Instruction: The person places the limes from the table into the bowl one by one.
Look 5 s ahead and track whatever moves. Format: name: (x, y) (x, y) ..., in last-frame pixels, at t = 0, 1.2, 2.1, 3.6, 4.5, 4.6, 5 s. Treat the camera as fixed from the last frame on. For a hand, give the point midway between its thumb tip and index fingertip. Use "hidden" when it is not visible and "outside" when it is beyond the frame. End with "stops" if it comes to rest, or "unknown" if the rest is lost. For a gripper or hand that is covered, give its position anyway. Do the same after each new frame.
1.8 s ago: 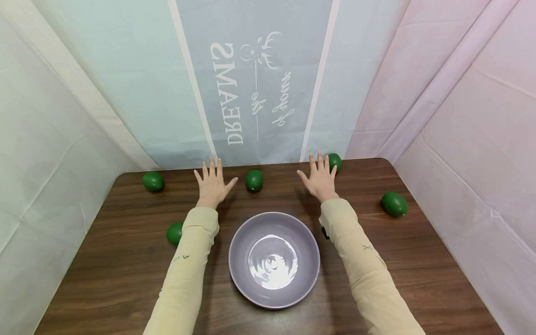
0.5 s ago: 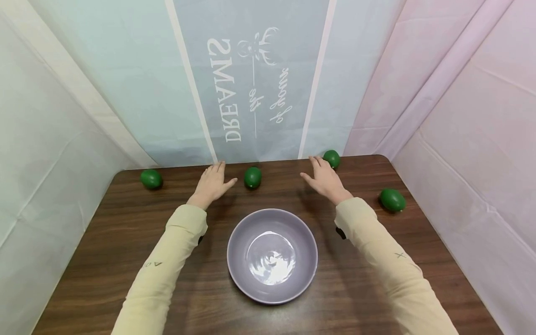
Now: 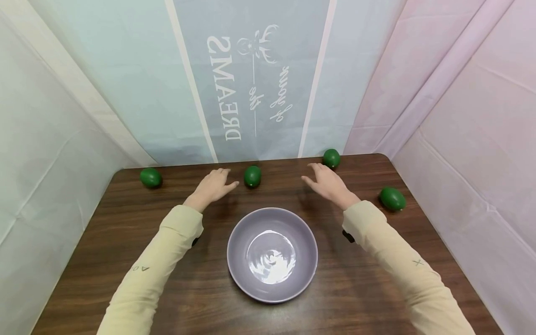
left hand: (236, 176) (231, 194) (220, 206) (194, 218) (189, 226) stops
right hand: (310, 171) (303, 190) (297, 203) (298, 216) stops

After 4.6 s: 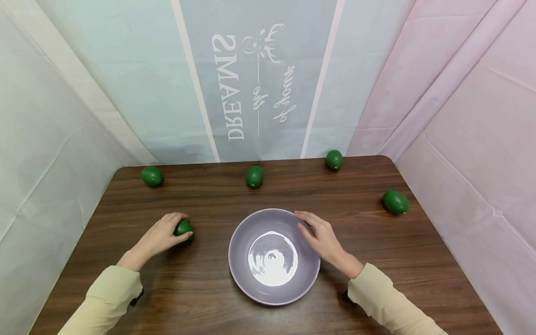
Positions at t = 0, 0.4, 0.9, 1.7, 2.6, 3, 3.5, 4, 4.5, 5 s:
green lime: (183, 230) (184, 230) (184, 231) (192, 229) (200, 228) (207, 228) (214, 229) (222, 230) (234, 231) (242, 233)
left hand: (191, 227) (191, 230) (190, 233) (199, 230) (208, 230) (216, 230) (223, 231) (232, 232) (244, 233) (252, 236)

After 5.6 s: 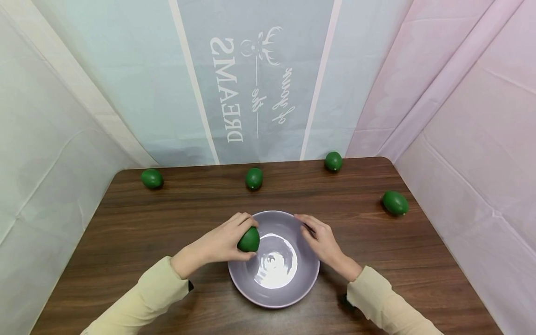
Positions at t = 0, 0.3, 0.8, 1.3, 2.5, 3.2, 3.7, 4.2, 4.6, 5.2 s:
green lime: (249, 240) (252, 244) (255, 251) (258, 257) (257, 259) (254, 256) stops
left hand: (259, 243) (263, 248) (265, 255) (267, 263) (268, 266) (270, 246) (267, 232) (262, 220) (260, 214) (257, 206)

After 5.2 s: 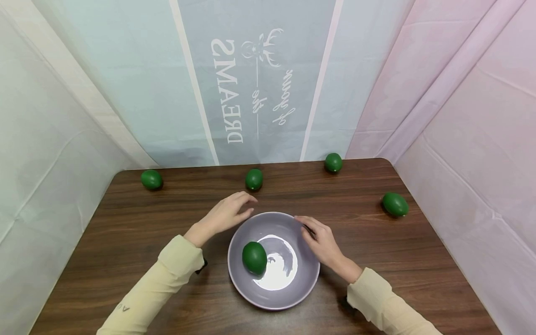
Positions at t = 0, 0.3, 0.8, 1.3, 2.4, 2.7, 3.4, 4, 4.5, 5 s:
left hand: (257, 208) (256, 204) (256, 197) (256, 192) (255, 186) (256, 183) (259, 180) (260, 180) stops

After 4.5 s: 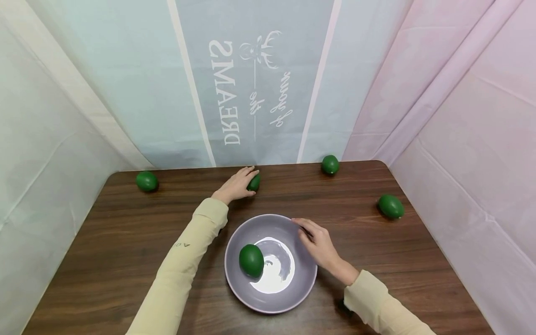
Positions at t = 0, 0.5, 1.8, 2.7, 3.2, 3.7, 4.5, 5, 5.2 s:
green lime: (253, 182) (252, 185) (249, 193) (247, 194) (248, 195) (248, 196) (252, 198) stops
left hand: (260, 181) (260, 184) (257, 195) (256, 196) unknown

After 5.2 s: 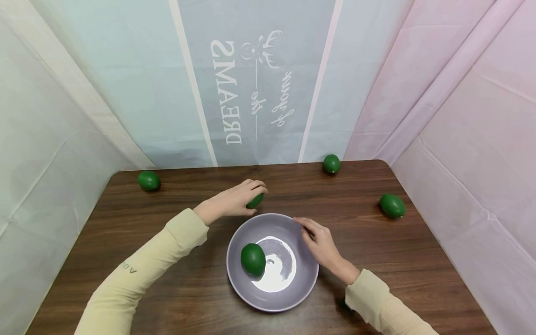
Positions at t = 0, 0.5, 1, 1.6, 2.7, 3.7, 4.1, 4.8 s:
green lime: (255, 199) (257, 202) (261, 207) (264, 212) (270, 224) (273, 236) (274, 238) (276, 241)
left hand: (265, 203) (267, 206) (271, 211) (276, 216) (282, 229) (285, 242) (285, 243) (287, 247)

